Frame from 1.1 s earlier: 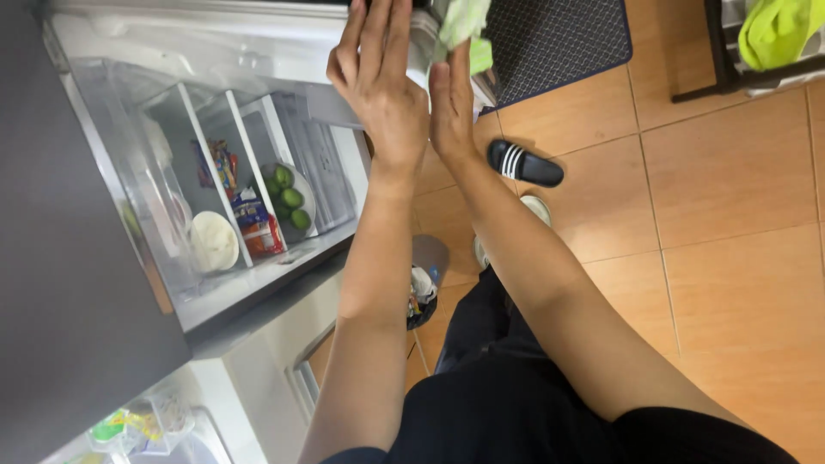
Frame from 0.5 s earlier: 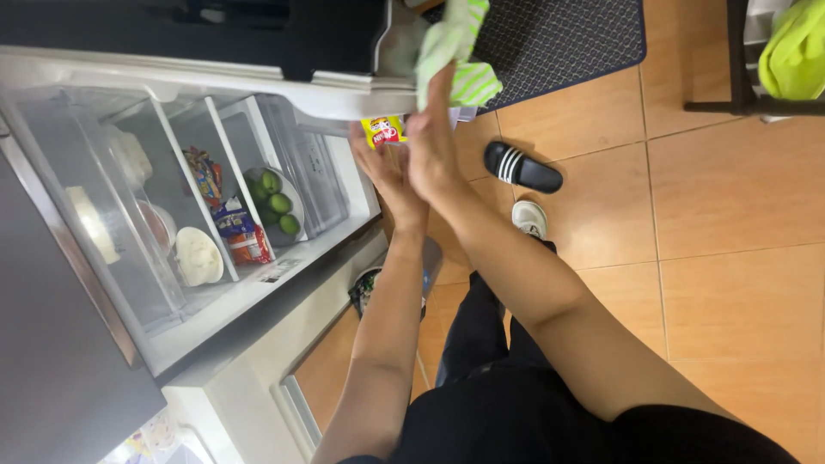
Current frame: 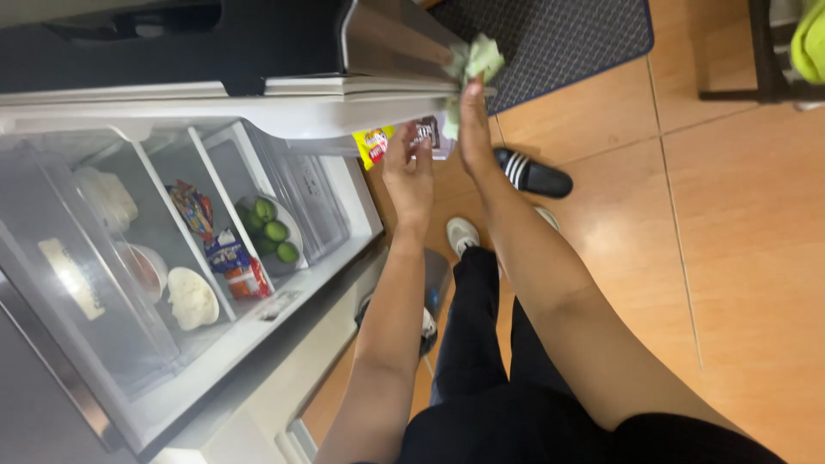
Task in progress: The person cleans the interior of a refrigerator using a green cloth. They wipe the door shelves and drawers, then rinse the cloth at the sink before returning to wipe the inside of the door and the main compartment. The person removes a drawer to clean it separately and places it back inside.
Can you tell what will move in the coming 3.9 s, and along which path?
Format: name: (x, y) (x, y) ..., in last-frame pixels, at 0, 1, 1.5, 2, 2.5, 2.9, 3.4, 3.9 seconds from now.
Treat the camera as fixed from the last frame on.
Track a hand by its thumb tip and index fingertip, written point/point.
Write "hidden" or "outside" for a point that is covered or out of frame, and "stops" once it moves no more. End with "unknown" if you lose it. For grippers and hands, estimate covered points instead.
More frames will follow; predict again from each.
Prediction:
light green cloth: (477, 64) (502, 110) (485, 106) (411, 178) (532, 158) (540, 140) (553, 149) (565, 155)
brown M&M's packet: (424, 133) (424, 133) (424, 133) (424, 133) (482, 121) (419, 140) (444, 140) (440, 141)
yellow snack packet: (374, 144) (374, 144) (374, 144) (374, 144) (374, 144) (374, 144) (413, 128) (399, 130)
refrigerator door: (245, 77) (346, 81) (346, 81) (346, 81) (346, 81) (470, 106) (512, 96) (528, 80)
left hand: (426, 142)/(410, 122) (443, 188)/(445, 176) (449, 198)/(451, 187) (397, 183)/(417, 169) (509, 133)/(506, 126) (463, 138)/(439, 139) (478, 141)/(440, 123) (483, 133)/(452, 123)
right hand: (476, 93)/(478, 59) (501, 109)/(503, 110) (505, 90)/(511, 92) (435, 192)/(440, 171) (529, 177)/(542, 148) (536, 155)/(558, 124) (545, 157)/(569, 130) (559, 162)/(577, 142)

